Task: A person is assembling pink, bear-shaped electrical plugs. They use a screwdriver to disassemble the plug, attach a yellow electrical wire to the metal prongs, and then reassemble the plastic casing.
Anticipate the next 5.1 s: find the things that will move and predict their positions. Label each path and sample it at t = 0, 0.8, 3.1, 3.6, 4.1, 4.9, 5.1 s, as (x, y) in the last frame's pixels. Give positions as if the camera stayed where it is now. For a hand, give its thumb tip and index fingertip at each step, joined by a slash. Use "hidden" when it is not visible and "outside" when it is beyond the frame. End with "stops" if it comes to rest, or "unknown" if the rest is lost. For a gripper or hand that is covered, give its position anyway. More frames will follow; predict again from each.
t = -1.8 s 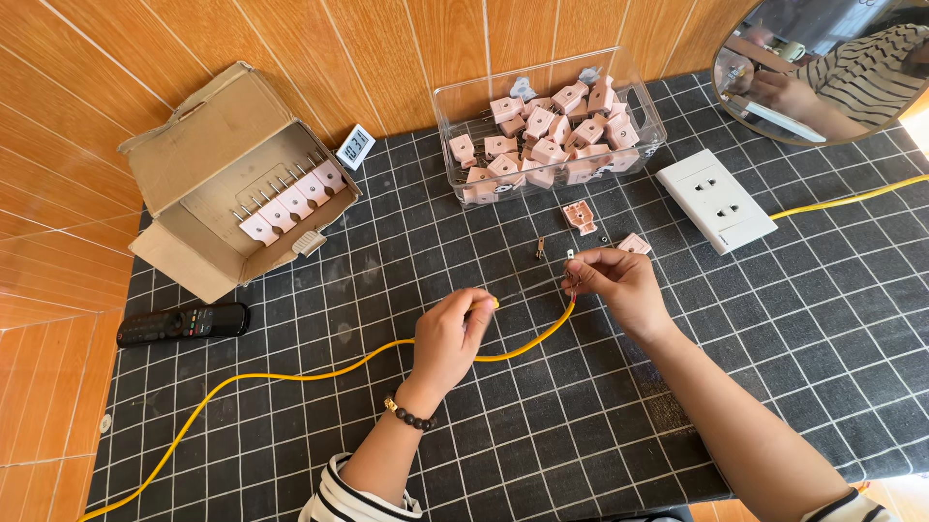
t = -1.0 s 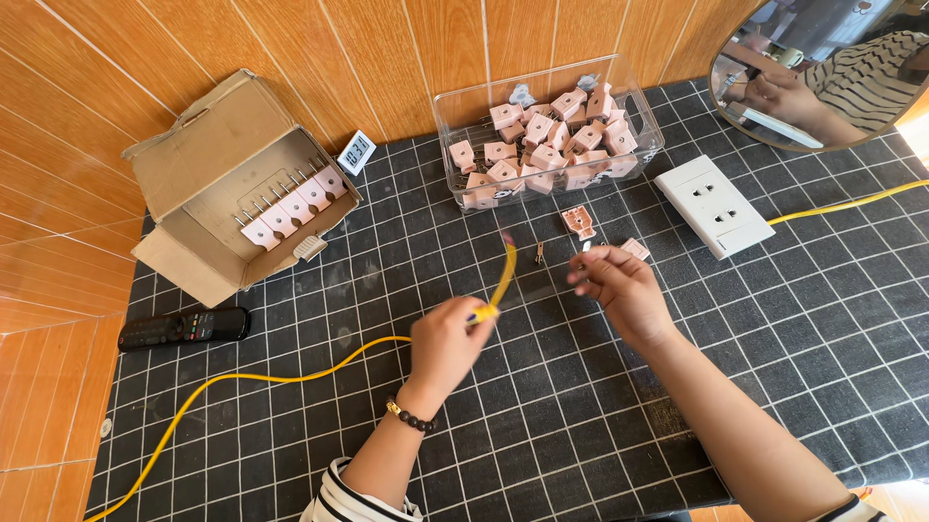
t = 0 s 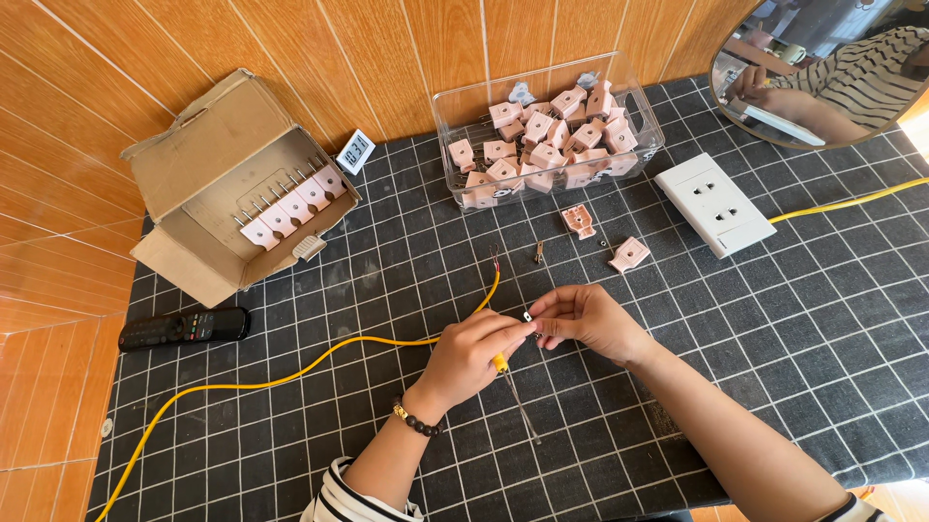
yellow-handled screwdriver: (504, 370) (509, 358) (515, 344) stops
metal plug prong: (530, 320) (531, 339) stops
left hand: (520, 339)/(534, 328) (517, 338)/(525, 332) (507, 345)/(514, 337) stops

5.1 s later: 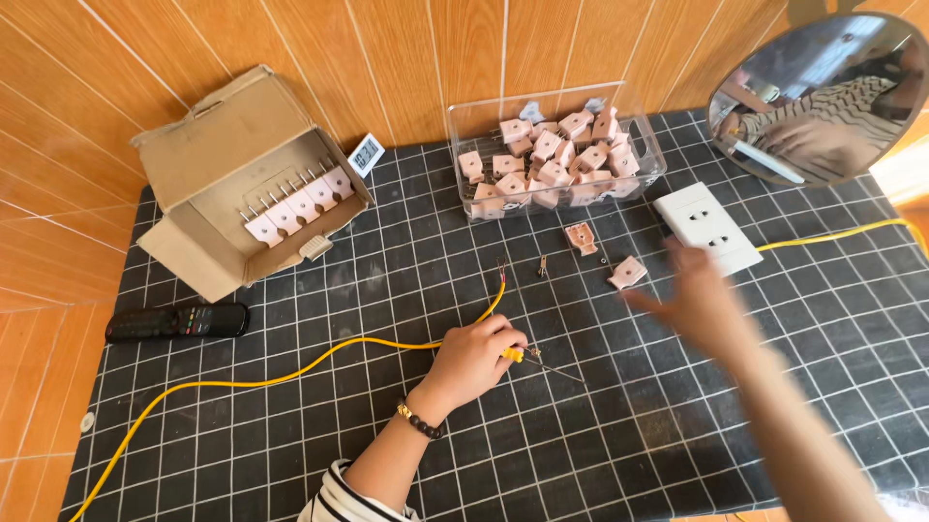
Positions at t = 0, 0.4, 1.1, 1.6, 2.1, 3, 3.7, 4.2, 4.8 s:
yellow-handled screwdriver: (520, 357) (518, 342) (512, 345) (514, 349) (514, 349) (513, 349) (512, 319) stops
pink plug casing base half: (627, 273) (596, 281) (544, 334) (542, 338) (542, 344) (535, 347) (574, 285) (573, 290) (566, 293)
metal plug prong: (534, 351) (537, 339) (528, 333) (527, 340) (529, 341) (525, 341) (567, 273) (563, 278) (556, 284)
left hand: (509, 358)/(519, 349) (517, 345)/(527, 335) (513, 336)/(526, 331) (510, 335)/(524, 333) (511, 336)/(525, 335) (511, 342)/(527, 334) (511, 332)/(505, 318) (498, 318)/(500, 319) (507, 325)/(511, 308)
right hand: (626, 300)/(668, 247) (614, 282)/(592, 266) (537, 348)/(518, 329) (533, 340)/(517, 337) (531, 343)/(518, 338) (532, 356)/(519, 346) (570, 291)/(571, 278) (566, 296)/(570, 279) (561, 302)/(566, 284)

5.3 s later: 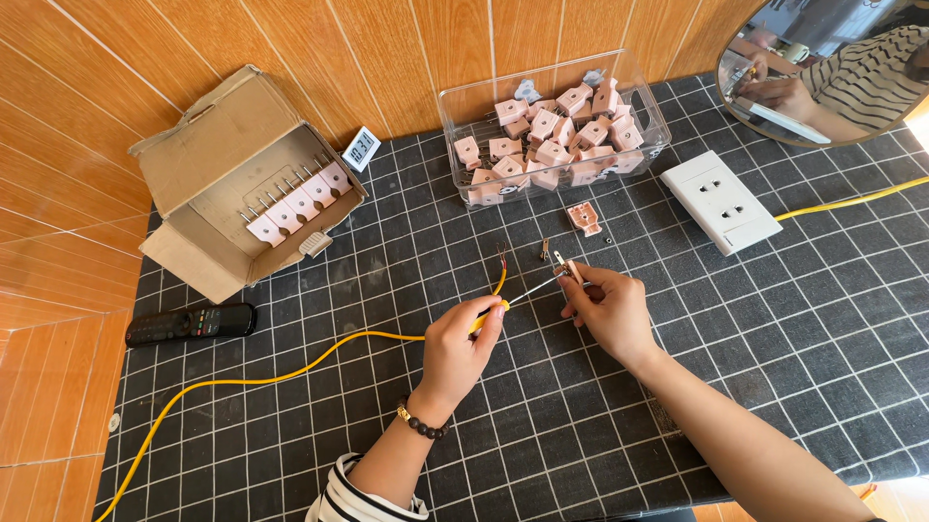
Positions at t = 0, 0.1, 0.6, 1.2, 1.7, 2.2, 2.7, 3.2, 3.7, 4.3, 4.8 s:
yellow-handled screwdriver: (505, 306) (504, 306) (507, 306) (507, 308) (511, 305) (517, 303) (506, 303) (493, 294) (477, 316) (488, 344) (486, 348)
pink plug casing base half: (572, 273) (572, 272) (572, 272) (571, 273) (571, 273) (572, 272) (572, 256) (575, 257) (570, 270) (561, 301) (545, 309)
metal plug prong: (560, 261) (561, 260) (561, 259) (561, 261) (560, 261) (561, 261) (578, 242) (580, 239) (579, 250) (555, 277) (536, 290)
metal plug prong: (544, 249) (544, 249) (544, 249) (544, 249) (544, 249) (544, 249) (544, 249) (545, 245) (535, 272) (521, 308) (520, 308)
left hand: (501, 309)/(501, 299) (501, 310)/(500, 299) (508, 312)/(508, 297) (502, 312)/(502, 289) (509, 317)/(516, 305) (510, 317)/(518, 300) (502, 310)/(507, 302) (484, 296)/(490, 289) (487, 300)/(488, 297) (503, 312)/(515, 293) (501, 314)/(515, 301)
right hand: (562, 282)/(564, 265) (563, 280)/(566, 264) (563, 280)/(568, 263) (565, 282)/(570, 264) (566, 281)/(571, 267) (562, 279)/(569, 264) (576, 254)/(561, 253) (578, 248)/(564, 245) (577, 260)/(555, 253) (564, 293)/(537, 296) (542, 306)/(528, 310)

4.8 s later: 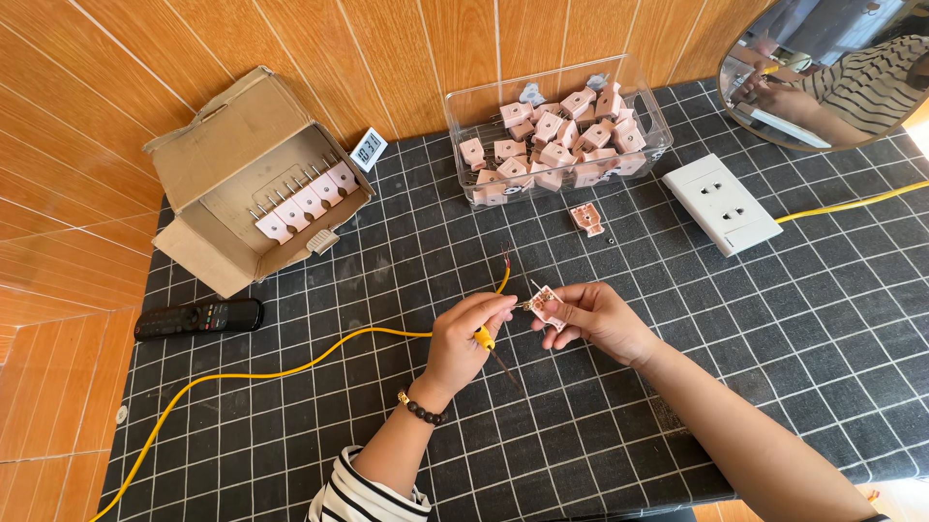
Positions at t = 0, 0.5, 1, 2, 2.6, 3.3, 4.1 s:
yellow-handled screwdriver: (489, 344) (492, 350) (496, 355) (483, 343) (506, 296) stops
pink plug casing base half: (547, 307) (541, 321) (539, 327) (552, 315) (590, 261) (575, 268) (570, 271)
metal plug prong: (539, 289) (528, 305) (526, 311) (547, 291) (601, 243) (575, 252) (567, 255)
metal plug prong: (523, 304) (523, 317) (523, 322) (534, 295) (582, 242) (565, 252) (560, 256)
left hand: (504, 311)/(517, 298) (507, 316)/(521, 311) (511, 321)/(523, 318) (502, 306)/(513, 295) (505, 309)/(500, 294) (505, 304)/(503, 297) (498, 307)/(508, 302)
right hand: (544, 304)/(530, 308) (535, 318)/(525, 326) (531, 333)/(521, 327) (542, 312)/(533, 310) (583, 259)/(582, 248) (566, 271)/(570, 259) (560, 275)/(566, 263)

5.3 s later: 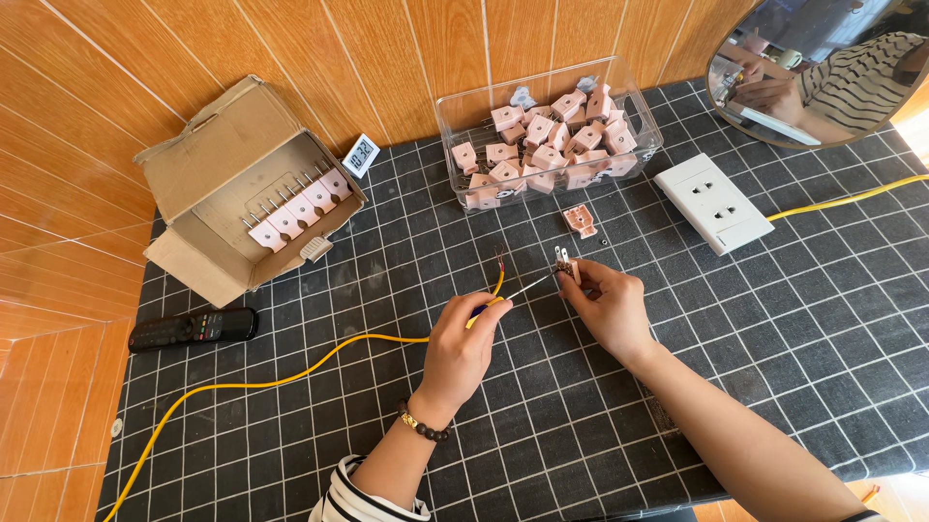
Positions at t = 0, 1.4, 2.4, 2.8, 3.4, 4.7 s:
yellow-handled screwdriver: (502, 300) (509, 311) (465, 296) (463, 288) stops
pink plug casing base half: (569, 271) (608, 234) (577, 258) (543, 317) (538, 296) (523, 315)
pink plug casing cover half: (579, 219) (579, 219) (558, 238) (512, 317) (510, 318) (525, 310)
metal plug prong: (565, 257) (627, 218) (584, 239) hidden hidden hidden
metal plug prong: (559, 257) (618, 214) (571, 239) hidden hidden hidden
left hand: (489, 313)/(508, 304) (511, 332)/(514, 324) (493, 319)/(491, 297) (507, 323)/(507, 299) (535, 343)/(516, 300) (516, 312)/(515, 314)
right hand: (560, 276)/(564, 263) (615, 230)/(605, 226) (572, 253)/(565, 255) (538, 316)/(535, 324) (535, 293)/(523, 289) (520, 333)/(523, 296)

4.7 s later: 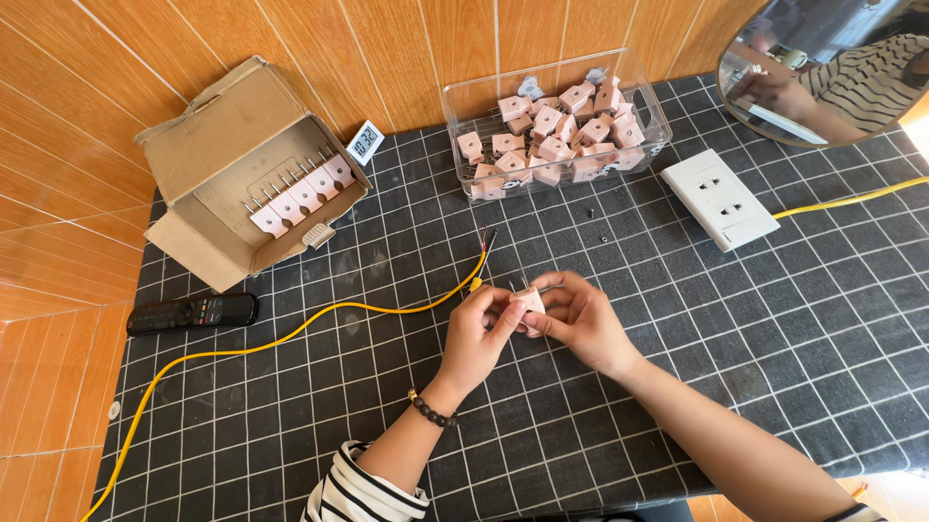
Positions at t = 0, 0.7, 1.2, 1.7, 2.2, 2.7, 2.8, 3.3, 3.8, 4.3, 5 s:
pink plug casing base half: (527, 304) (529, 315) (528, 313) (523, 302) (524, 300) (522, 304) (524, 307) (527, 312) (528, 314) (528, 316) (546, 270)
pink plug casing cover half: (530, 300) (532, 316) (531, 311) (526, 303) (526, 295) (523, 304) (527, 307) (530, 312) (531, 314) (527, 317) (546, 267)
small dark screw: (589, 213) hidden hidden (524, 301) hidden hidden hidden hidden hidden hidden hidden
left hand: (521, 301)/(519, 304) (523, 306)/(520, 312) (521, 302)/(519, 308) (518, 296)/(516, 302) (522, 299)/(515, 300) (514, 299)/(511, 303) (514, 300)/(512, 304) (522, 305)/(516, 309) (520, 308)/(515, 312) (517, 306)/(517, 313) (497, 295)/(490, 282)
right hand: (524, 323)/(528, 286) (599, 208)/(600, 199) (581, 223)/(583, 215) (532, 309)/(532, 295) (525, 316)/(531, 290) (594, 248)/(595, 233) (622, 238)/(623, 227) (605, 238)/(606, 234) (537, 294)/(532, 297) (531, 301)/(520, 312) (545, 288)/(542, 271)

